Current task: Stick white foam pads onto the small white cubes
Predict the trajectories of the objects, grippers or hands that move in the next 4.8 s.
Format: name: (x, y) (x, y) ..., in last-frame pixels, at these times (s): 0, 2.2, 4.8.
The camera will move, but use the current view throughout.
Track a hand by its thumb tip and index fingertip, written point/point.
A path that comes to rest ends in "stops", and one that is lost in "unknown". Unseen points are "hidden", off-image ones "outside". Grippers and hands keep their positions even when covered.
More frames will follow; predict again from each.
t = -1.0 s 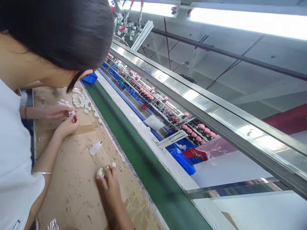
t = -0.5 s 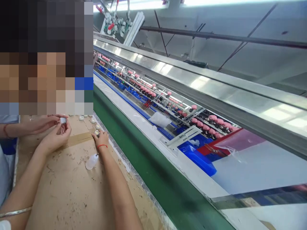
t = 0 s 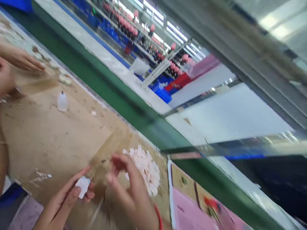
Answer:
small white cube with blue cartoon eyes: hidden outside (116, 224)
right hand: (100, 166)/(103, 148) outside/(123, 229) unknown

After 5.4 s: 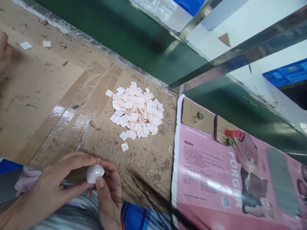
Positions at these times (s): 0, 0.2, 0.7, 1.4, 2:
small white cube with blue cartoon eyes: (95, 174) (98, 171) (96, 176) (93, 182) (93, 180)
right hand: (97, 179)/(96, 164) (98, 180)/(102, 168) (94, 186)/(99, 177) (94, 195)/(101, 179) (95, 190)/(98, 169)

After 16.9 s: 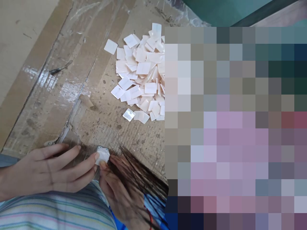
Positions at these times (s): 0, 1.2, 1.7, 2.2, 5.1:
small white cube with blue cartoon eyes: (102, 156) (96, 173) (87, 173) (89, 179) (96, 172)
right hand: (100, 170)/(97, 165) (87, 189)/(100, 162) (88, 186)/(97, 159) (86, 194)/(94, 167) (95, 185)/(99, 163)

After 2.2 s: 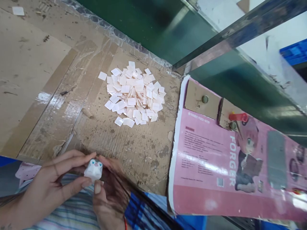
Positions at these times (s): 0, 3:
left hand: (86, 176)/(92, 155) (94, 172)/(99, 154)
right hand: (92, 178)/(98, 159) (98, 176)/(100, 162)

